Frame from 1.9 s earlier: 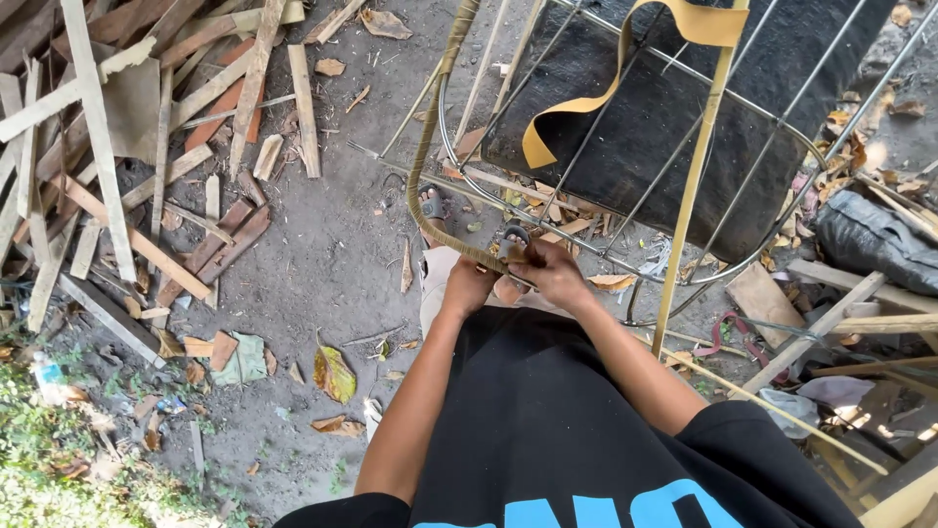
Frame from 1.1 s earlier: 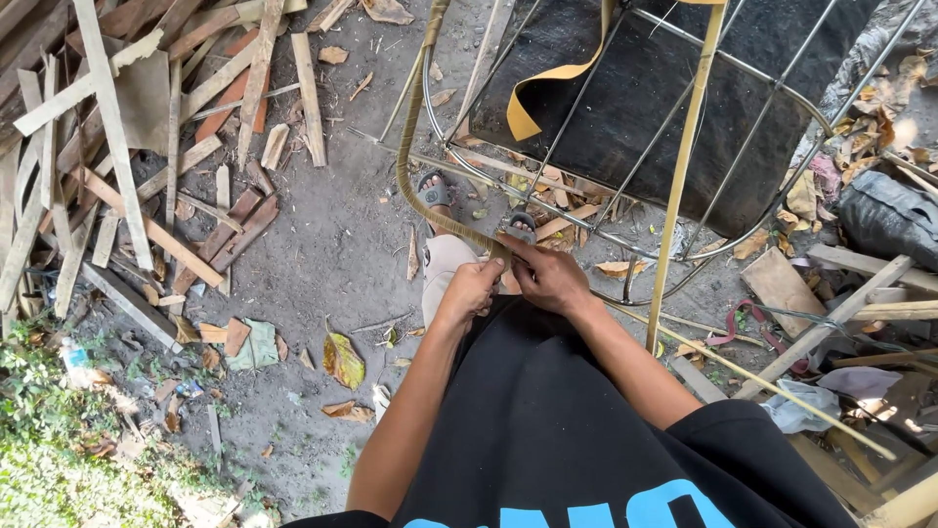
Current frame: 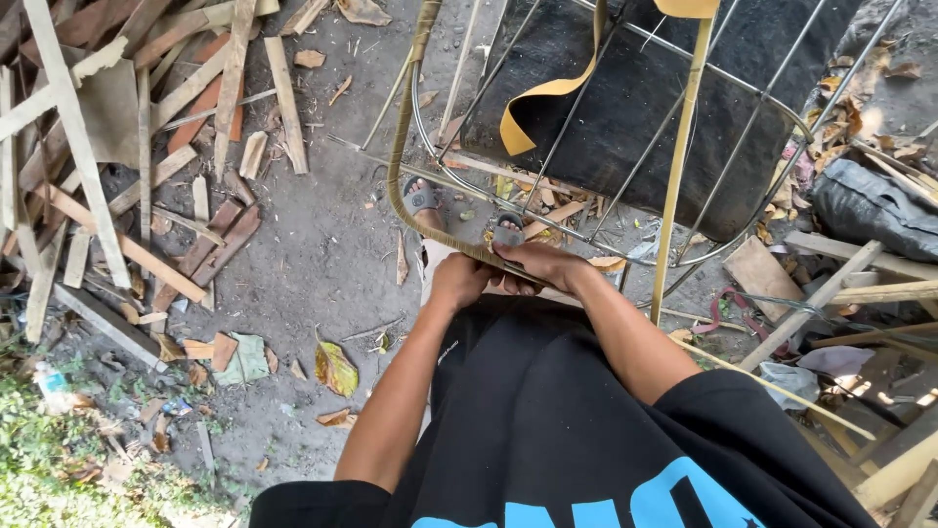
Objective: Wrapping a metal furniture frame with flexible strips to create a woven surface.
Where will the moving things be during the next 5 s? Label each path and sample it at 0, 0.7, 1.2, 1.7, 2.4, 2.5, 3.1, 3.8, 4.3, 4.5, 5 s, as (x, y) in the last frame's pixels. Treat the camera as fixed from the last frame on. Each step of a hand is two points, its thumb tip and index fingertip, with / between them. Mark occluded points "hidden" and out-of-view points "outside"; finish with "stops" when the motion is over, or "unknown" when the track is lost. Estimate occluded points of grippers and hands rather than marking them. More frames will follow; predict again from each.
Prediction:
tan flexible strip: (583, 76) (583, 76) (583, 76) (583, 76) (577, 76) (443, 160) (479, 295) (496, 272) (495, 280) (492, 277) (514, 244)
left hand: (491, 268)/(483, 275) (501, 254)/(502, 280) (498, 258)/(499, 279) (476, 207)/(481, 193) (408, 71)/(448, 13) (279, 102)/(312, 110) (487, 292)/(489, 296) (503, 264)/(508, 270) (486, 289)/(492, 311) (480, 288)/(484, 313) (503, 251)/(502, 253)
right hand: (496, 240)/(495, 283) (515, 278)/(510, 272) (507, 255)/(495, 254) (507, 264)/(500, 267) (511, 266)/(496, 258) (510, 266)/(498, 257) (511, 266)/(502, 257) (517, 252)/(510, 270) (499, 254)/(511, 275) (504, 250)/(517, 277) (503, 252)/(522, 275)

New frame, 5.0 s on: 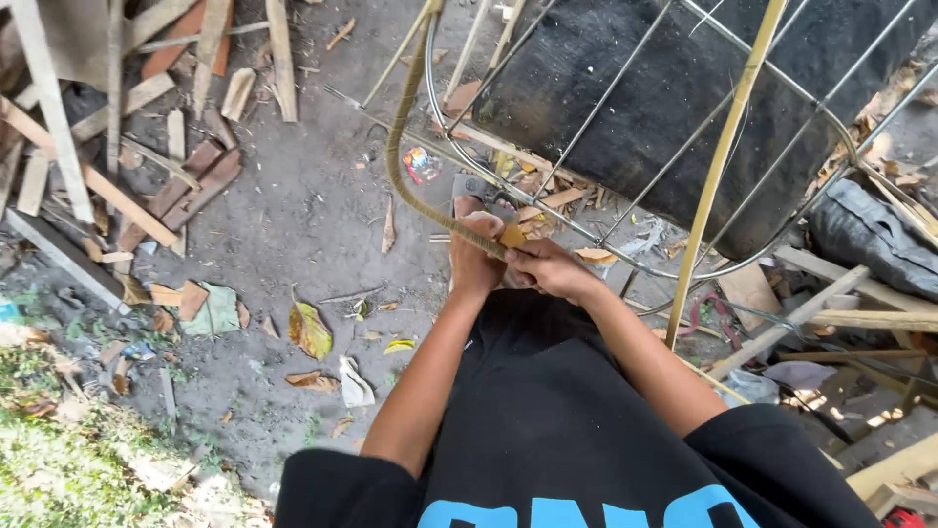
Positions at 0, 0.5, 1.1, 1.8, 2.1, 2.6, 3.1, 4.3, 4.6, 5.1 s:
tan flexible strip: (511, 236) (513, 229) (494, 271) (509, 229) (562, 248) (518, 301) (508, 330) (526, 286) (511, 306) (534, 250)
left hand: (498, 242)/(496, 244) (506, 239)/(511, 254) (474, 294)/(477, 334) (461, 227)/(468, 230) (468, 264)/(481, 287) (503, 291)/(514, 319) (510, 283)/(507, 296) (515, 276)/(539, 319) (502, 318)/(502, 363) (533, 246)/(524, 257)
right hand: (500, 246)/(516, 274) (513, 264)/(510, 276) (503, 262)/(502, 275) (506, 241)/(509, 247) (528, 274)/(537, 277) (550, 285)/(553, 268) (525, 258)/(533, 284) (534, 279)/(537, 290) (539, 255)/(531, 291) (530, 252)/(541, 283)

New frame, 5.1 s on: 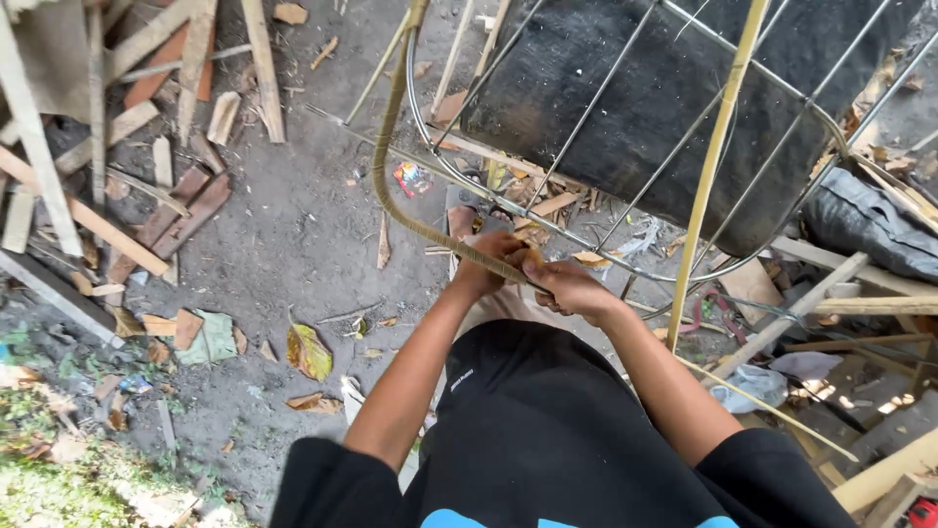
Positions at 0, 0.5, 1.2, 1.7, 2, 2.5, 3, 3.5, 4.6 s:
tan flexible strip: (529, 255) (532, 272) (543, 271) (538, 283) (542, 279) (536, 278) (530, 279) (537, 284) (520, 296)
long bamboo stick: (708, 169) (708, 169) (708, 169) (756, 212) (845, 214) outside (881, 192) (846, 188) (846, 188)
metal furniture frame: (623, 76) (632, 89) (615, 91) (609, 89) (604, 87) (604, 88) (602, 90) (621, 102) (612, 104)
left hand: (527, 251)/(519, 263) (520, 285)/(512, 252) (525, 265)/(510, 308) (532, 274)/(508, 313) (529, 267)/(515, 309) (525, 273)/(514, 306) (515, 271)/(512, 291) (523, 275)/(519, 291) (515, 289)/(515, 310)
right hand: (525, 258)/(538, 289) (526, 286)/(533, 295) (584, 326)/(590, 304) (707, 348)/(693, 339) (829, 350)/(833, 341) (936, 253)/(928, 245) (825, 269)/(854, 229) (597, 309)/(593, 286) (540, 279)/(528, 269)

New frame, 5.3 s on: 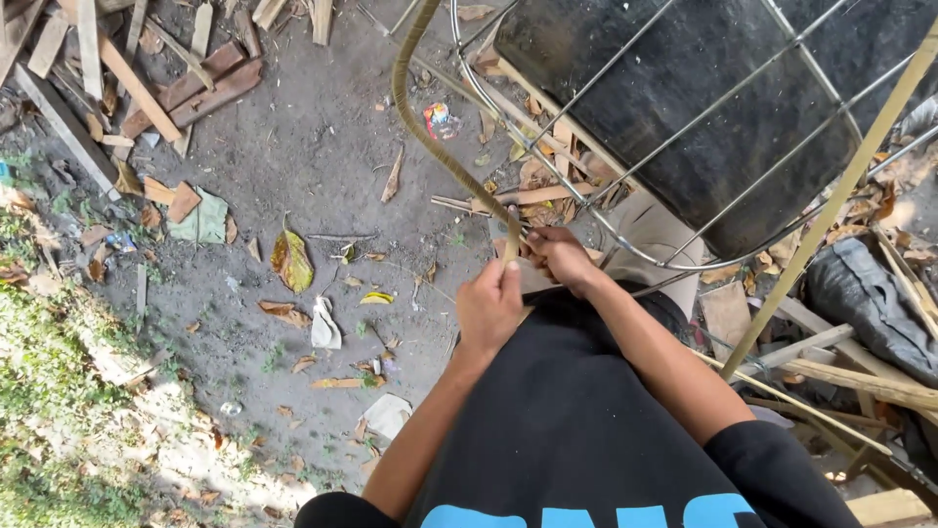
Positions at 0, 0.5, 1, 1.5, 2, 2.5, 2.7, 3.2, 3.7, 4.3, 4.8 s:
tan flexible strip: (510, 254) (530, 219) (546, 217) (530, 289) (530, 227) (547, 217) (542, 217) (537, 298) (530, 240) (537, 229) (537, 270)
metal furniture frame: (667, 81) (657, 83) (665, 87) (658, 95) (660, 72) (674, 57) (651, 44) (661, 51) (663, 58) (666, 65) (673, 60)
left hand: (511, 265)/(508, 289) (531, 224)/(533, 239) (505, 213)/(501, 207) (531, 265)/(530, 310) (524, 246)/(516, 250) (496, 230)/(497, 222) (544, 224)/(526, 205) (528, 254)/(526, 302) (537, 242)/(525, 250) (543, 230)/(535, 223) (538, 277)/(529, 316)
right hand: (532, 234)/(526, 252) (530, 203)/(523, 245) (529, 231)/(534, 259) (526, 258)/(513, 217) (532, 210)/(521, 252) (530, 228)/(528, 258) (532, 253)/(535, 256) (545, 249)/(528, 227) (529, 220)/(529, 252) (545, 247)/(539, 261) (552, 258)/(533, 230)

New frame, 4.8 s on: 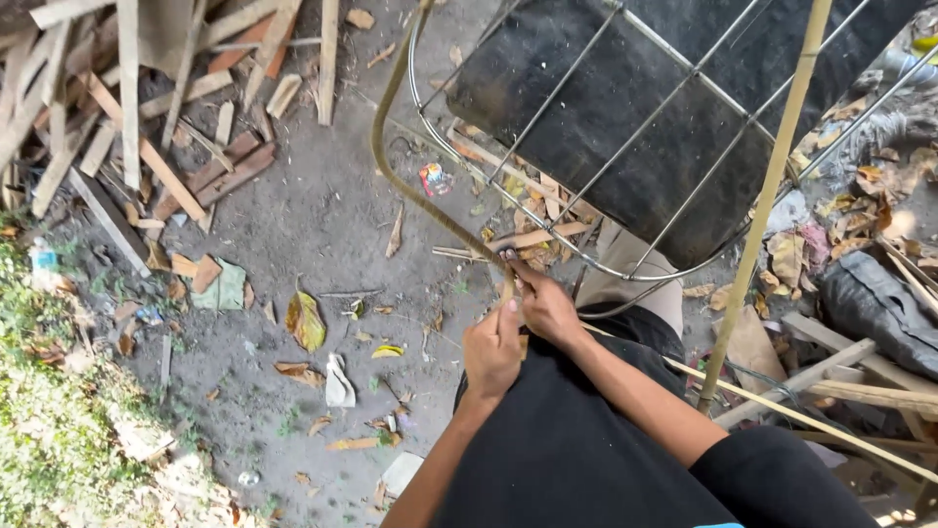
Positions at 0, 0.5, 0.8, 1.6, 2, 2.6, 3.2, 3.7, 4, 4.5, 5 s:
tan flexible strip: (510, 298) (513, 259) (517, 262) (521, 278) (508, 288) (520, 277) (530, 274) (533, 274) (534, 274) (528, 280) (518, 291)
left hand: (511, 303)/(508, 342) (510, 271)/(513, 272) (518, 255)/(506, 251) (523, 279)/(521, 317) (501, 301)/(505, 332) (510, 276)/(517, 277) (416, 197)/(447, 202) (417, 198)/(444, 208) (448, 199)/(467, 229) (523, 284)/(517, 303) (517, 307)/(518, 333)
right hand: (528, 287)/(509, 264) (516, 252)/(516, 279) (517, 259)/(511, 279) (521, 282)/(512, 269) (521, 279)/(512, 272) (521, 257)/(511, 284) (517, 273)/(523, 276) (518, 276)/(525, 275) (525, 284)/(527, 279) (536, 288)/(525, 274) (530, 284)/(517, 264)

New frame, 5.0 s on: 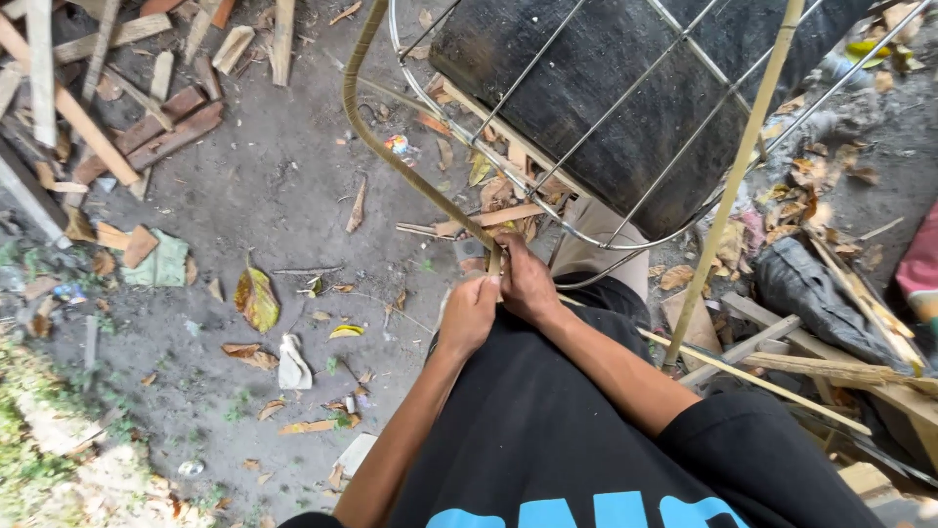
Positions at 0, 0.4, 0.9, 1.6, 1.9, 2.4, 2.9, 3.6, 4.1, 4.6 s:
tan flexible strip: (495, 264) (508, 250) (517, 247) (510, 245) (508, 242) (510, 254) (503, 250) (497, 256) (509, 259) (522, 250)
metal furniture frame: (589, 73) (590, 77) (593, 68) (593, 72) (593, 72) (591, 71) (592, 67) (590, 67) (595, 55) (573, 63)
left hand: (495, 280)/(494, 307) (496, 254)/(495, 265) (503, 245)/(495, 244) (504, 242)/(501, 253) (516, 235)/(505, 271) (508, 253)/(507, 279) (501, 250)/(501, 263) (502, 256)/(476, 249) (499, 260)/(478, 261) (601, 118)/(609, 121)
right hand: (507, 258)/(495, 236) (510, 244)/(510, 237) (521, 252)/(527, 240) (515, 253)/(521, 252) (517, 266)/(528, 267) (522, 269)/(520, 258) (507, 252)/(503, 244) (506, 267)/(507, 266) (521, 261)/(522, 252) (526, 257)/(522, 254)

